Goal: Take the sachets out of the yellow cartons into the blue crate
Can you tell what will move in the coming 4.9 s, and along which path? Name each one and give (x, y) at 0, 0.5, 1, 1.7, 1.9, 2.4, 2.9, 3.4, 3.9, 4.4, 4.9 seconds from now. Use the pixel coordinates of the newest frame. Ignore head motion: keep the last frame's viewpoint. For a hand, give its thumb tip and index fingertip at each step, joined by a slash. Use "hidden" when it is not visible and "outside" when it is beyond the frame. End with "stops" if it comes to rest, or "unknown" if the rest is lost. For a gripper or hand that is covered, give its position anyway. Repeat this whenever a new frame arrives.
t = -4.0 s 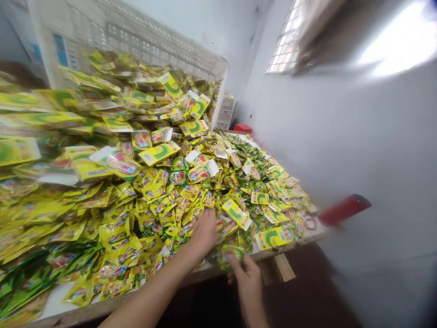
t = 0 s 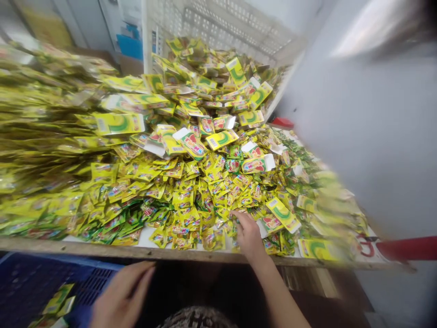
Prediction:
yellow carton: (283, 215) (283, 215) (283, 215) (283, 215) (283, 215) (286, 211) (254, 234) (209, 296) (195, 306) (193, 306) (193, 315)
bunch of green and yellow sachets: hidden (205, 234) (212, 227) (223, 231) (232, 226) (292, 248) (290, 234) (218, 256) hidden hidden hidden
left hand: (171, 274)/(174, 262) (201, 257)/(209, 248) (205, 236)/(206, 224) (217, 231)/(215, 225) (229, 232)/(224, 224) (277, 216)/(292, 210) (250, 224)/(252, 219) (212, 285)/(215, 274) (206, 300)/(210, 279) (185, 274)/(202, 270) (199, 287)/(201, 285)
right hand: (238, 224)/(228, 213) (206, 233)/(207, 229) (214, 226)/(215, 225) (226, 227)/(227, 229) (231, 229)/(234, 224) (290, 246)/(284, 244) (286, 233)/(285, 228) (216, 267)/(217, 259) (199, 288)/(198, 290) (211, 269)/(210, 267) (204, 290)/(204, 284)

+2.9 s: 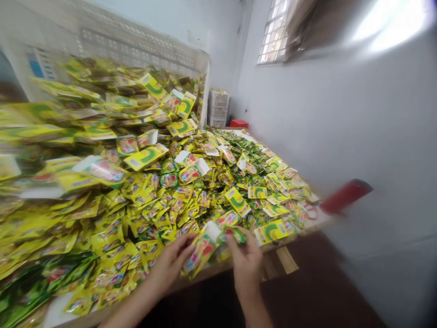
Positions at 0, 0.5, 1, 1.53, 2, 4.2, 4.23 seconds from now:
yellow carton: (201, 251) outside outside outside outside hidden hidden
bunch of green and yellow sachets: (234, 236) (159, 297) hidden hidden hidden hidden hidden
left hand: (194, 242)/(200, 234) outside/(159, 321) outside outside/(142, 325) outside (132, 303)/(135, 301) (132, 303)/(135, 301)
right hand: (228, 238)/(229, 232) (158, 312)/(157, 302) outside (145, 321)/(150, 316) outside (202, 243)/(205, 239) (201, 244)/(204, 240)

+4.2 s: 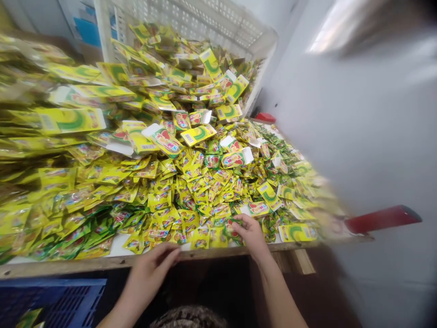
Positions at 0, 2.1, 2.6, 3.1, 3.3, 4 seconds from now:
yellow carton: (256, 209) (190, 278) (202, 297) (201, 302) (198, 319) (194, 309)
bunch of green and yellow sachets: (234, 228) (200, 267) (212, 264) (208, 277) (203, 276) hidden
left hand: (178, 254)/(177, 253) (195, 284)/(191, 237) (206, 306)/(211, 284) (207, 309)/(211, 289) (205, 315)/(212, 290) (199, 298)/(209, 283)
right hand: (232, 223)/(232, 220) (195, 281)/(196, 260) (210, 274)/(204, 267) (208, 283)/(200, 281) (206, 280)/(197, 272) (208, 281)/(204, 284)

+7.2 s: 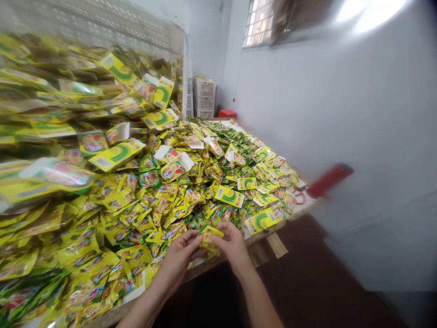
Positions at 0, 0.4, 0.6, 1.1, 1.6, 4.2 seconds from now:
yellow carton: (229, 196) (229, 196) (229, 196) (233, 195) (185, 271) outside
bunch of yellow sachets: (212, 238) (218, 237) (221, 232) (255, 225) (199, 246) hidden
left hand: (203, 234)/(206, 234) (215, 233)/(216, 234) (221, 237)/(220, 232) (229, 200)/(241, 187) (193, 261)/(196, 244) outside/(155, 327)
right hand: (212, 236)/(216, 230) (222, 237)/(222, 230) (225, 235)/(224, 228) (258, 224)/(253, 223) (204, 250)/(198, 243) outside

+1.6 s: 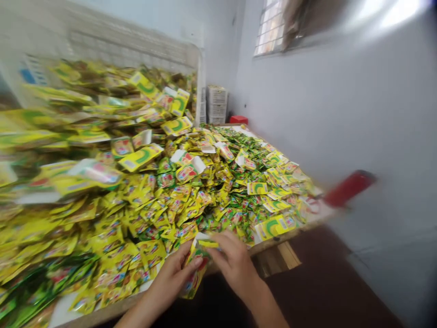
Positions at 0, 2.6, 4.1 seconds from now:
yellow carton: (195, 267) outside hidden
left hand: (202, 258)/(206, 242) outside/(167, 317) unknown
right hand: (213, 248)/(208, 241) (164, 323)/(166, 320) (194, 238)/(199, 235)

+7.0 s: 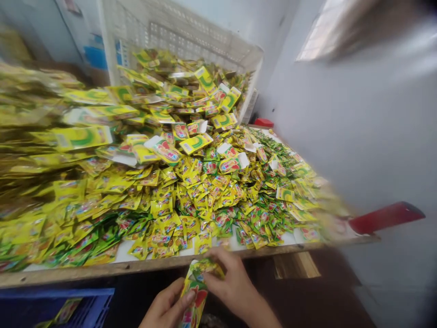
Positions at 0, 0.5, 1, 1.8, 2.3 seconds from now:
yellow carton: (193, 303) (185, 302) (176, 300) (180, 312) (180, 310)

